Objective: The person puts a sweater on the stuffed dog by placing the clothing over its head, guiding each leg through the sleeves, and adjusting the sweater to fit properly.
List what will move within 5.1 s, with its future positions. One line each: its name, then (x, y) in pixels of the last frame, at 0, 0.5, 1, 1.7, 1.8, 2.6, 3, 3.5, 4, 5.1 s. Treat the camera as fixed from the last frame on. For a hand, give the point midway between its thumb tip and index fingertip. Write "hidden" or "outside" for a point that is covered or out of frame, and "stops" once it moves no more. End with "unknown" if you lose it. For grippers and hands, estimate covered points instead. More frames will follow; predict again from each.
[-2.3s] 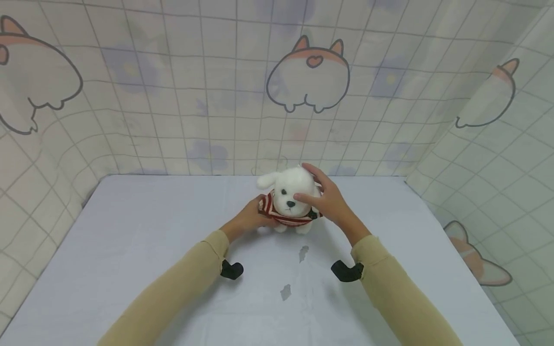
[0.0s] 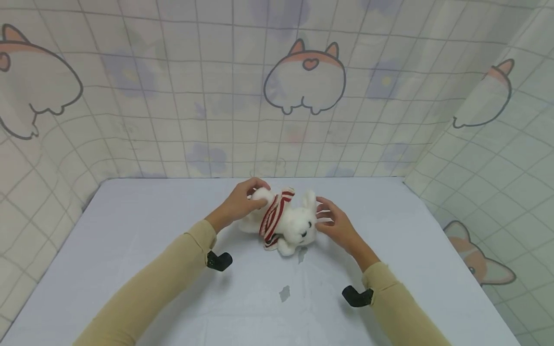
left hand: (268, 195) (267, 196) (265, 197) (262, 198) (262, 198) (260, 201) (260, 205) (265, 203) (269, 202) (256, 199)
right hand: (313, 209) (306, 190) (293, 183) (287, 191) (288, 192) (285, 202) (280, 205) (278, 206) (278, 207) (281, 202)

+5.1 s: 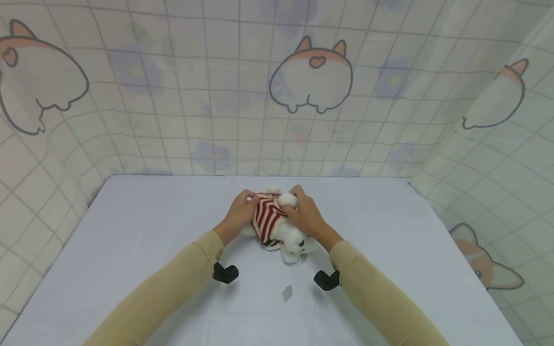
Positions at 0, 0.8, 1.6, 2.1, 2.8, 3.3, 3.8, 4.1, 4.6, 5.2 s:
white stuffed dog: (280, 225) (280, 224) (281, 226) (283, 224) (288, 210) (293, 201) (281, 208) stops
red and white striped sweater: (267, 219) (264, 222) (266, 222) (267, 223) (272, 214) (287, 219) (284, 228) (286, 231) stops
left hand: (259, 198) (257, 197) (277, 191) (276, 198) (266, 192) (265, 204) (262, 218) (259, 214) (252, 175) (287, 184)
right hand: (285, 202) (284, 199) (310, 205) (301, 228) (310, 204) (302, 181) (284, 186) (292, 186) (306, 206) (300, 234)

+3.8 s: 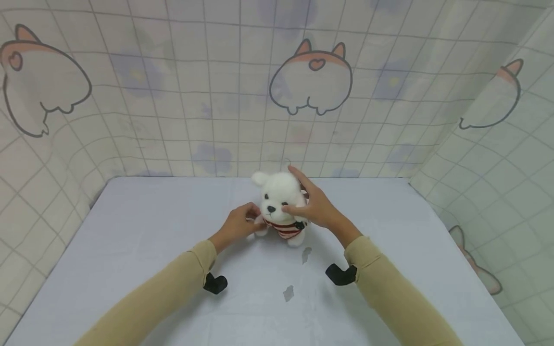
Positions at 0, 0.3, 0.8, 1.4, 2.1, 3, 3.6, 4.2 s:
red and white striped sweater: (285, 228) (287, 232) (286, 232) (287, 232) (288, 232) (293, 201) (284, 211) (284, 210)
left hand: (263, 219) (259, 214) (253, 176) (288, 184) (293, 197) (265, 198) (255, 213) (265, 195)
right hand: (285, 186) (292, 186) (307, 206) (301, 234) (293, 235) (312, 199) (299, 205) (299, 203)

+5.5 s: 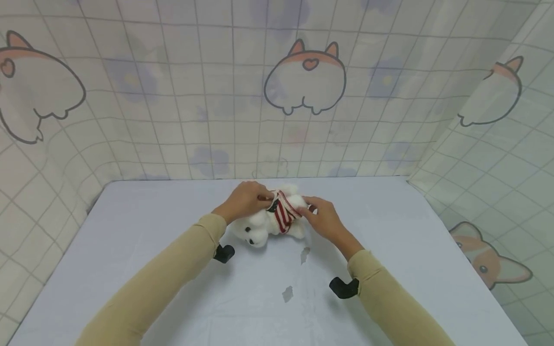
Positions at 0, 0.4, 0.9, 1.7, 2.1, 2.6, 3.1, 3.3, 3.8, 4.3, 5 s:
red and white striped sweater: (282, 211) (284, 211) (287, 212) (284, 215) (289, 214) (289, 215) (288, 217) (289, 215) (281, 212) (283, 208) (274, 222)
left hand: (273, 200) (272, 206) (280, 205) (278, 202) (276, 202) (272, 198) (282, 192) (276, 193) (264, 216) (256, 217) (274, 176)
right hand: (297, 202) (299, 206) (293, 206) (277, 196) (290, 200) (299, 210) (294, 199) (298, 194) (284, 193) (290, 189) (295, 199)

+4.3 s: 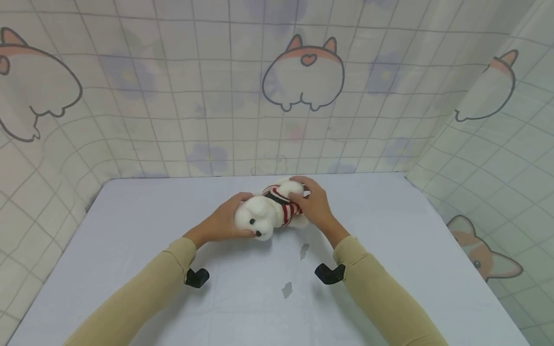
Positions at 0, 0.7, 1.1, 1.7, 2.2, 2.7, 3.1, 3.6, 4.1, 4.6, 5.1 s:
white stuffed dog: (271, 210) (273, 204) (280, 209) (278, 209) (279, 209) (282, 201) (282, 196) (279, 193) (281, 193) (281, 194) (282, 199)
red and white striped sweater: (282, 205) (273, 218) (279, 225) (278, 225) (278, 225) (272, 210) (277, 207) (280, 202) (281, 201) (282, 206) (282, 212)
left hand: (255, 214) (273, 173) (288, 181) (256, 182) (263, 201) (266, 211) (269, 213) (275, 213) (276, 212) (273, 218) (271, 224)
right hand: (289, 186) (294, 196) (304, 183) (284, 187) (288, 191) (307, 189) (296, 202) (289, 197) (292, 206) (295, 213) (298, 222)

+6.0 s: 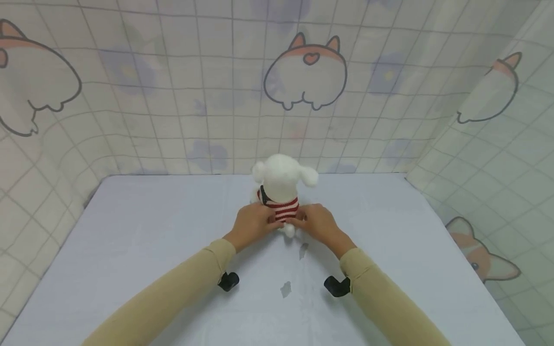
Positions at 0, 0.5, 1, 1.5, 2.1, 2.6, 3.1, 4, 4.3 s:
white stuffed dog: (280, 194) (282, 192) (281, 188) (282, 187) (291, 192) (302, 194) (304, 197) (292, 192) (286, 180)
red and white striped sweater: (281, 209) (281, 205) (279, 203) (280, 201) (283, 203) (294, 203) (297, 204) (290, 201) (283, 188)
left hand: (276, 225) (272, 222) (261, 199) (265, 193) (272, 194) (275, 194) (269, 187) (273, 197) (269, 189)
right hand: (291, 221) (291, 220) (289, 196) (283, 196) (287, 192) (299, 196) (302, 204) (294, 200) (301, 188)

